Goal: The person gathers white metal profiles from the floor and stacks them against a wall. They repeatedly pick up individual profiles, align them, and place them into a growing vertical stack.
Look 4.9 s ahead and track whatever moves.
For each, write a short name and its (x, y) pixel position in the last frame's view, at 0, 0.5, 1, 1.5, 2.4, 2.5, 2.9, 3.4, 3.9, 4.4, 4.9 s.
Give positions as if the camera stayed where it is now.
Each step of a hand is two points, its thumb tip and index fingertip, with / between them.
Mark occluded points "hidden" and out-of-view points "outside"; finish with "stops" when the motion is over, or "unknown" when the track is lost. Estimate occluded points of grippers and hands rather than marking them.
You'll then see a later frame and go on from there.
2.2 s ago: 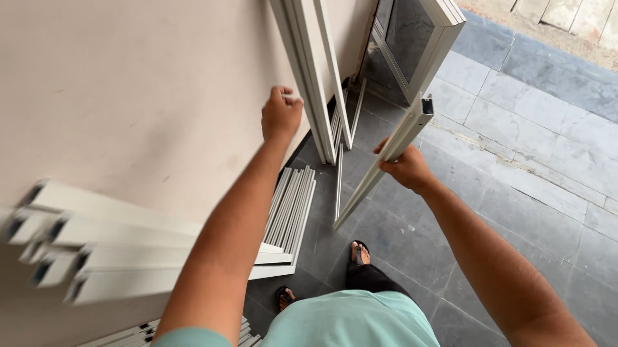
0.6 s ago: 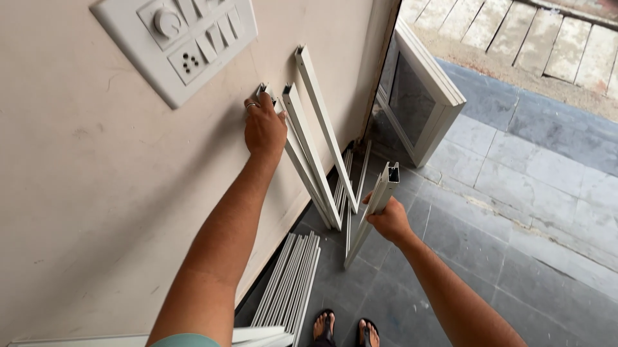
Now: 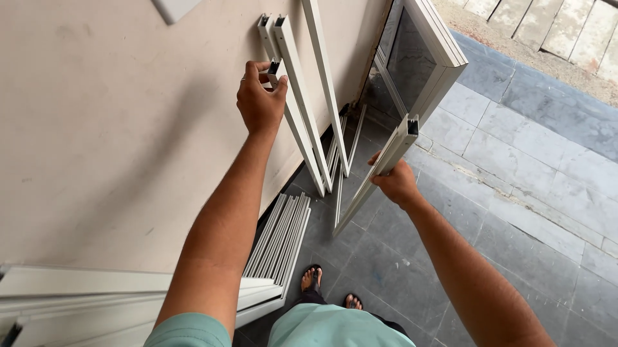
white L-shaped metal profile: (379, 173) (375, 184) (369, 222) (356, 262) (370, 287) (379, 287) (428, 245) (449, 155) (410, 91) (383, 75) (348, 88)
white L-shaped metal profile: (298, 135) (296, 198) (329, 293) outside (380, 328) (393, 327) (443, 271) (479, 165) (435, 86) (399, 67) (357, 80)
left hand: (286, 79)/(269, 69) (289, 130)/(273, 120) (338, 292)/(316, 273) outside outside outside (586, 301)/(541, 289) outside/(610, 94) outside outside (384, 31)/(361, 39)
right hand: (372, 180)/(372, 162) (378, 209)/(378, 189) (378, 294)/(376, 273) outside/(367, 342) outside outside (502, 296)/(510, 264) (565, 156)/(543, 116) (490, 21)/(491, 7) (433, 4)/outside (369, 14)/(369, 2)

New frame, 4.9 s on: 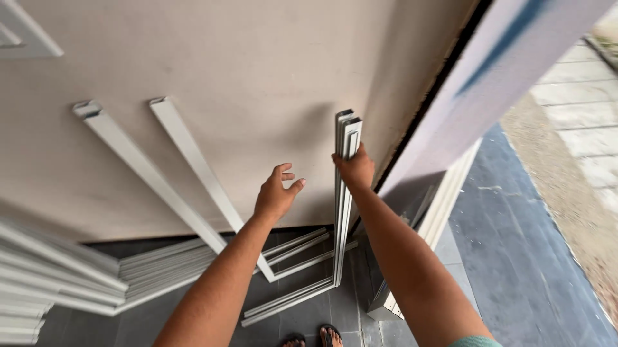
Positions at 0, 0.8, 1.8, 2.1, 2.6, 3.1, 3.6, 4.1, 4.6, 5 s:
white L-shaped metal profile: (339, 198) (217, 224) stops
white L-shaped metal profile: (346, 200) (217, 232) stops
white L-shaped metal profile: outside outside outside outside (9, 235) (20, 251) (16, 257) outside outside outside
white L-shaped metal profile: outside outside outside outside outside outside outside outside outside (30, 204)
left hand: (303, 181)/(287, 167) (42, 309)/(25, 305) outside outside outside outside outside outside outside outside
right hand: (333, 158)/(350, 148) (129, 295)/(148, 288) outside outside outside outside outside outside outside outside

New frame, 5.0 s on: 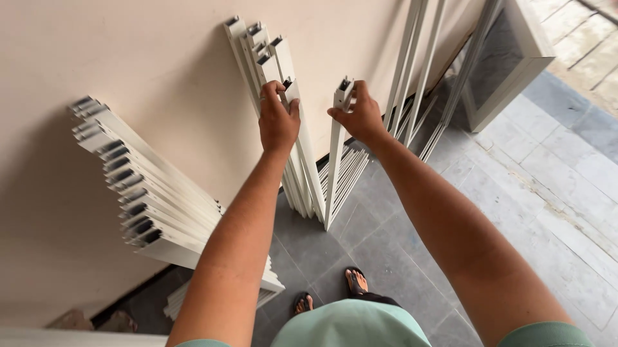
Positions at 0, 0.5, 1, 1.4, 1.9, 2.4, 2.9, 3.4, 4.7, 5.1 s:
white L-shaped metal profile: (408, 67) (408, 67) (408, 67) (408, 67) (408, 67) (408, 67) (408, 67) (408, 67) (397, 85) (403, 134)
white L-shaped metal profile: (335, 159) (330, 156) (327, 160) (324, 153) (275, 146) stops
white L-shaped metal profile: (308, 159) (304, 178) (298, 246) (319, 285) (328, 284) (372, 197) (377, 130) (360, 133) (353, 197) (329, 255)
left hand: (298, 99)/(279, 85) (292, 130)/(271, 122) (308, 172)/(283, 171) (330, 219)/(286, 212) (340, 239)/(316, 227) (402, 104)/(381, 106) (396, 19)/(388, 36) (368, 51)/(362, 66) (352, 142)/(349, 152) (312, 232)/(311, 227)
right hand: (328, 112)/(347, 92) (315, 113)/(328, 93) (309, 115)/(323, 95) (308, 109)/(323, 86) (324, 147)/(340, 112) (416, 150)/(418, 141) (434, 53)/(437, 49) (404, 24)/(410, 15) (398, 36)/(413, 23) (420, 42)/(422, 38)

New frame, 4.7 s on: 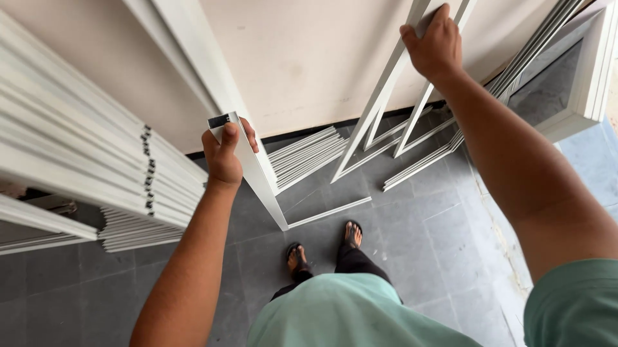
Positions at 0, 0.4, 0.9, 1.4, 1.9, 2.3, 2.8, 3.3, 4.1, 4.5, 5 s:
white L-shaped metal profile: (383, 87) (333, 142) (307, 208) (322, 284) (318, 318) (320, 325) (340, 340) outside (536, 245) (557, 185) (530, 130)
white L-shaped metal profile: (259, 183) (192, 240) (177, 279) outside outside outside outside outside (576, 272) (610, 195) (592, 133)
left hand: (230, 125)/(248, 135) (129, 199)/(162, 193) (139, 238)/(168, 225) (232, 326)/(245, 288) outside/(319, 319) outside/(344, 329) outside outside outside outside (596, 97)/(583, 87)
right hand: (405, 28)/(434, 20) (387, 43)/(397, 39) (317, 178)/(350, 166) (321, 299)/(342, 281) (321, 339)/(342, 315) outside/(351, 326) outside/(383, 340) (442, 338)/(474, 328) (575, 243)/(585, 209) (611, 162)/outside outside

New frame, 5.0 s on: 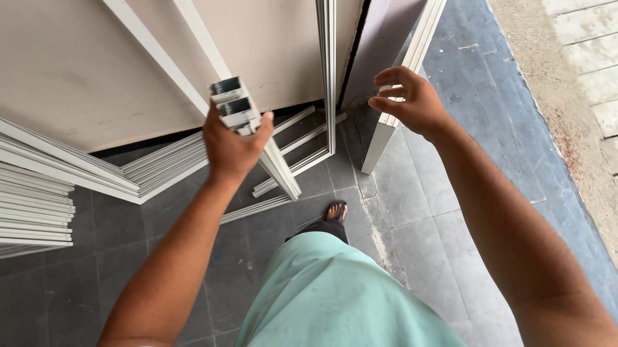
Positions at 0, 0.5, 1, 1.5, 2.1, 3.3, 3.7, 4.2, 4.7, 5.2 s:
white L-shaped metal profile: (323, 77) (323, 77) (323, 77) (335, 66) (288, 120) (331, 91) (362, 64) (361, 47) (355, 45) (362, 32)
white L-shaped metal profile: (330, 77) (330, 77) (330, 77) (333, 75) (286, 127) (330, 100) (360, 74) (358, 54) (354, 51) (360, 39)
white L-shaped metal profile: (267, 147) (321, 118) (374, 101) (357, 111) (333, 137) (360, 114) (386, 75) (369, 48) (362, 46) (366, 36)
white L-shaped metal profile: (267, 162) (321, 129) (370, 112) (355, 124) (331, 153) (359, 131) (385, 89) (368, 56) (360, 55) (366, 44)
left hand: (269, 117)/(245, 106) (314, 93)/(297, 82) (351, 93)/(336, 82) (320, 109)/(299, 100) (305, 151)/(284, 135) (328, 114)/(306, 99) (352, 52)/(321, 32) (353, 9)/outside outside outside
right hand: (373, 103)/(381, 79) (372, 37)/(373, 22) (339, 4)/outside (320, 28)/outside (228, 107)/(224, 84) (299, 80)/(271, 29) (337, 42)/outside (336, 12)/outside (346, 6)/outside (356, 5)/outside

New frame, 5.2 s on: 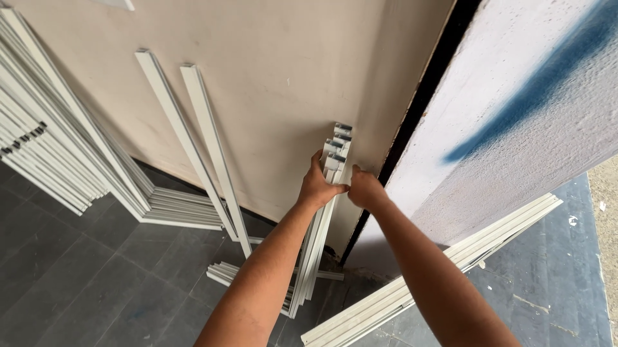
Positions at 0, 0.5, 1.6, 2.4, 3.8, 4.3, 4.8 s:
white L-shaped metal profile: (325, 217) (333, 214) (329, 215) (73, 83) stops
white L-shaped metal profile: (321, 221) (328, 218) (326, 219) (70, 85) stops
white L-shaped metal profile: (315, 225) (318, 222) (322, 224) (67, 88) stops
white L-shaped metal profile: (82, 116) (82, 116) (82, 116) (82, 116) (82, 116) (118, 111) (141, 108)
white L-shaped metal profile: (311, 230) (319, 231) (319, 229) (63, 90) stops
left hand: (348, 188)/(323, 150) (334, 170)/(325, 157) (326, 175)/(331, 180) (214, 179)/(219, 176) (4, 9)/outside (67, 27)/outside (50, 47)/(50, 19)
right hand: (353, 190)/(357, 173) (356, 186)/(360, 169) (332, 192)/(342, 188) (273, 151)/(276, 132) outside unknown

